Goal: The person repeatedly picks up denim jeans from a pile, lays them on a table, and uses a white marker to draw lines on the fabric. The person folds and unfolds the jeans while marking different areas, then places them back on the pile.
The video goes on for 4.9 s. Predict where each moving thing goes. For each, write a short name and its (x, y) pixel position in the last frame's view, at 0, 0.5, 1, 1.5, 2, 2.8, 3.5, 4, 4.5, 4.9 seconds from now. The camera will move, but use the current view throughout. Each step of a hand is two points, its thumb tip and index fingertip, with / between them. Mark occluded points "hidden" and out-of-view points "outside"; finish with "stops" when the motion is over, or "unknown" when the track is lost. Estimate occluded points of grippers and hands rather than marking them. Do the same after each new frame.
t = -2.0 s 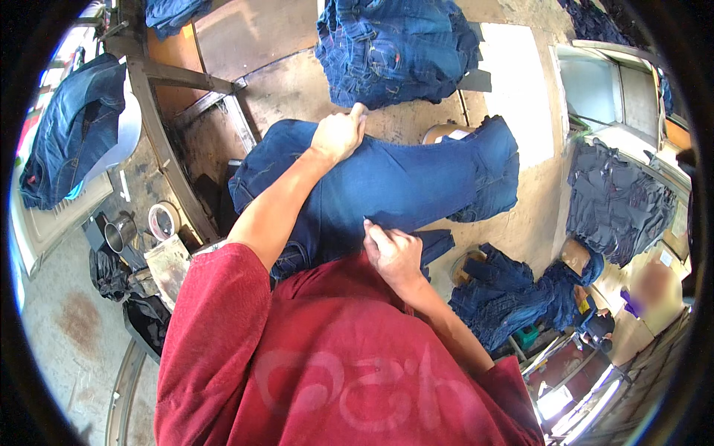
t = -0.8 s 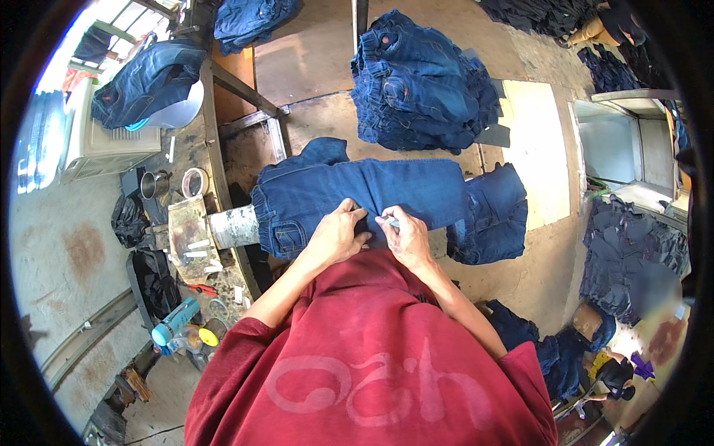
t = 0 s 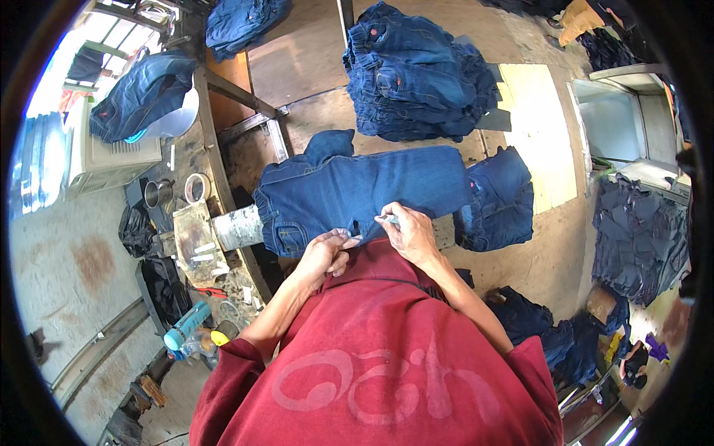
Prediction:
blue denim jeans: (357, 194) (359, 191) (358, 189) (349, 195) (451, 182) (411, 62) stops
blue denim jeans: (498, 201) (498, 201) (498, 201) (498, 201) (498, 201) (498, 201) (508, 196) (503, 186) (350, 194) (369, 189)
white marker: (389, 219) (393, 217) (399, 218) (484, 188) (573, 200) (501, 182) (525, 214) (445, 202) (462, 224) (467, 217)
left hand: (345, 232)/(351, 237) (350, 245)/(357, 227) (344, 254)/(352, 213) (283, 207)/(251, 202) (426, 166)/(400, 130) (326, 88)/(321, 71) (496, 211)/(491, 205) (455, 143)/(457, 147) (248, 183)/(255, 178) (304, 182)/(283, 165)
right hand: (379, 220)/(385, 214) (385, 220)/(394, 213) (398, 222)/(402, 218) (464, 181)/(472, 188) (566, 182)/(566, 186) (490, 190)/(500, 187) (516, 211)/(523, 211) (426, 208)/(457, 197) (460, 205)/(445, 214) (485, 188)/(467, 202)

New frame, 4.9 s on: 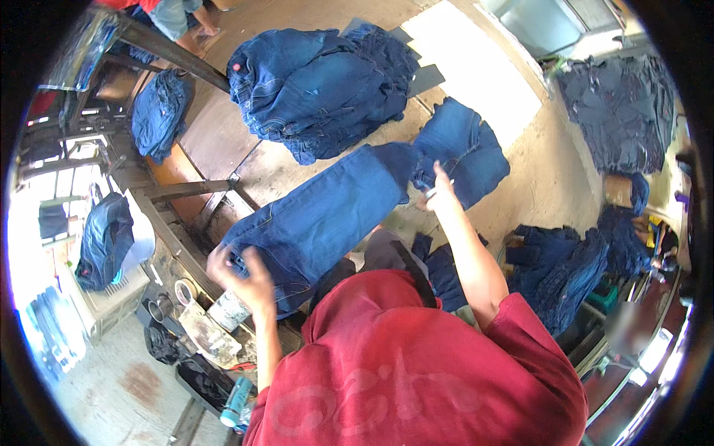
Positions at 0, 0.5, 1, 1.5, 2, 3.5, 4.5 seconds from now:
blue denim jeans: (318, 223) (349, 198) (342, 210) (309, 227) (319, 231) stops
white marker: (431, 193) (519, 145) (440, 148) (290, 210) (468, 117) (325, 196) (333, 201)
left hand: (252, 252)/(229, 247) (377, 204)/(368, 173) (406, 211)/(397, 188) (421, 206)/(410, 179) (276, 261)/(244, 241) (325, 176)/(308, 184) (327, 175)/(310, 182)
right hand: (431, 158)/(426, 178) (497, 122)/(504, 131) (372, 146)/(393, 153) (284, 214)/(289, 213) (448, 124)/(460, 126) (326, 200)/(322, 191) (334, 206)/(332, 201)

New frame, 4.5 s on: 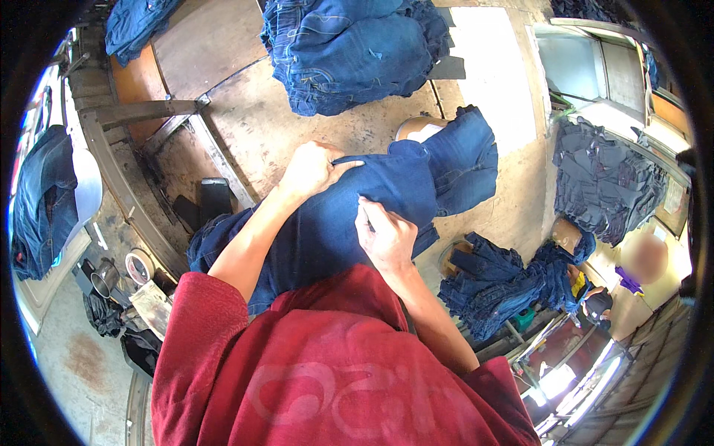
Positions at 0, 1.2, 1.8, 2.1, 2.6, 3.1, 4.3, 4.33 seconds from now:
blue denim jeans: (326, 223) (327, 223) (328, 225) (333, 234) (330, 220) (312, 234) (312, 225) (312, 225)
white marker: (365, 205) (370, 216) (368, 211) (451, 218) (466, 176) (306, 240) (299, 242) (298, 242)
left hand: (361, 166)/(335, 165) (359, 164)/(337, 163) (358, 164)/(333, 166) (317, 178)/(302, 154) (287, 194)/(278, 186) (281, 217)/(272, 205) (283, 207)/(271, 202) (283, 207)/(271, 202)
right hand: (364, 211)/(364, 206) (368, 215)/(370, 217) (371, 212)/(370, 209) (442, 208)/(440, 216) (454, 163)/(454, 174) (306, 246)/(305, 236) (297, 243)/(298, 238) (295, 242)/(296, 237)

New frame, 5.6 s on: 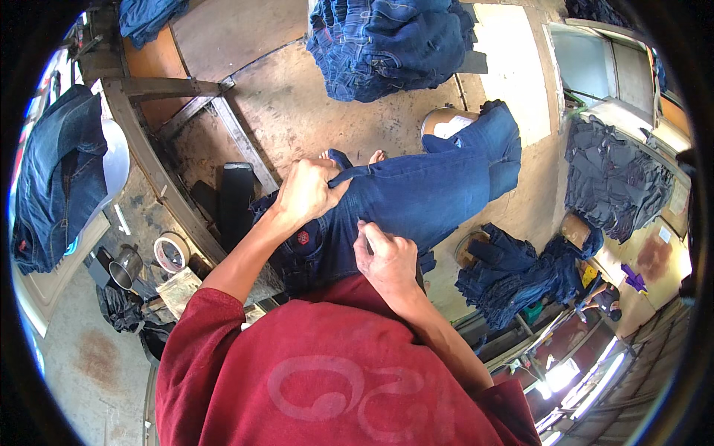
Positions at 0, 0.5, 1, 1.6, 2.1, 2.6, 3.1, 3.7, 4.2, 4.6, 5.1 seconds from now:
blue denim jeans: (379, 206) (383, 205) (382, 206) (383, 205) (380, 204) (374, 212) (381, 221) (388, 214) (375, 226) stops
white marker: (365, 229) (371, 228) (370, 229) (374, 231) (369, 228) (409, 218) (460, 224) (417, 262) (411, 287) (383, 300) (379, 300)
left hand: (346, 180)/(334, 180) (345, 179)/(334, 179) (345, 179)/(334, 179) (346, 177)/(335, 177) (346, 177)/(333, 178) (307, 220)/(261, 198) (332, 278)/(336, 252) (335, 295)/(337, 266) (320, 298)/(325, 268) (329, 301)/(331, 275) (330, 304)/(332, 271)
right hand: (363, 234)/(364, 229) (365, 230)/(368, 227) (369, 228)/(369, 225) (371, 231)/(370, 228) (367, 232)/(367, 229) (411, 225)/(412, 213) (451, 223)/(450, 214) (417, 267)/(415, 260) (408, 292)/(409, 288) (376, 305)/(384, 304) (375, 310)/(380, 309)

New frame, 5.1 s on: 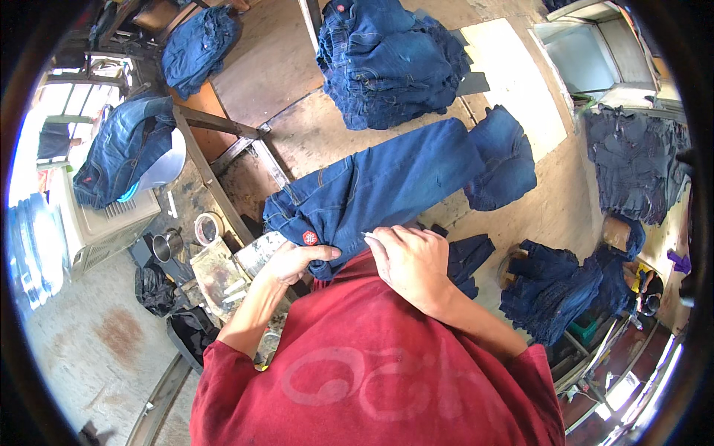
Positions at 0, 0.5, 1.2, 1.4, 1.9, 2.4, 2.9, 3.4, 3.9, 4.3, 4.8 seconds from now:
blue denim jeans: (370, 192) (365, 190) (369, 185) (368, 186) (386, 183) (391, 182) (411, 169) (414, 173) (416, 170) stops
white marker: (369, 235) (379, 223) (357, 225) (361, 215) (453, 136) (449, 136) (446, 136) (453, 166) (462, 185) (463, 188) (443, 201)
left hand: (334, 258)/(338, 231) (334, 246)/(334, 223) (327, 228)/(332, 218) (325, 224)/(333, 216) (347, 185)/(361, 182) (350, 149)/(335, 157) (439, 210)/(414, 198) (403, 192)/(390, 182) (421, 197)/(416, 188) (424, 220)/(429, 204) (419, 221)/(426, 205)
right hand: (366, 246)/(371, 246) (376, 225)/(381, 225) (360, 228)/(365, 221) (362, 223)/(362, 212) (449, 131)/(445, 140) (448, 132)/(444, 146) (447, 133)/(441, 146) (438, 170)/(448, 180) (451, 187)/(449, 190) (461, 208)/(462, 202) (445, 216)/(448, 209)

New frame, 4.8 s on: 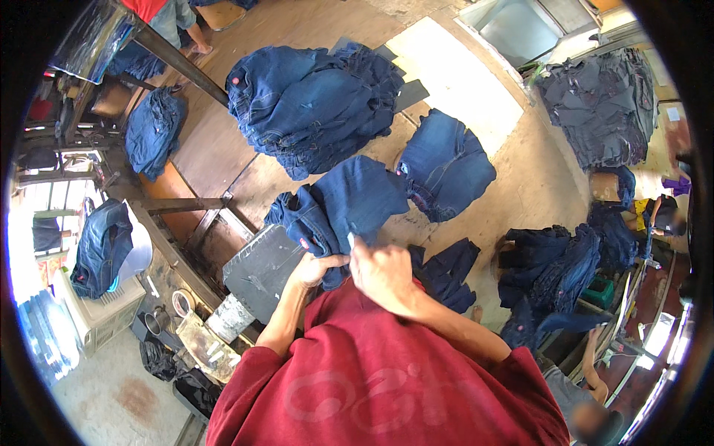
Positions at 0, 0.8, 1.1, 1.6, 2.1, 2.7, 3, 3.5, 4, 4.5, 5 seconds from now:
blue denim jeans: (340, 212) (361, 166) (352, 173) (344, 202) (328, 214) (305, 249) (319, 240) stops
white marker: (353, 241) (424, 100) (398, 175) (397, 198) (308, 145) (418, 204) (443, 170) (304, 243) (320, 259) stops
left hand: (346, 262)/(351, 244) (364, 224)/(357, 208) (318, 181)/(327, 172) (364, 249)/(356, 232) (312, 256)/(319, 253) (276, 214)/(266, 209) (296, 195)/(287, 205) (296, 179)/(290, 179) stops
right hand: (357, 255)/(361, 247) (405, 99)/(412, 110) (382, 176)/(399, 166) (375, 193)/(383, 182) (306, 176)/(312, 163) (401, 172)/(408, 183) (420, 164)/(423, 170) (311, 246)/(304, 236) (323, 261)/(312, 252) stops

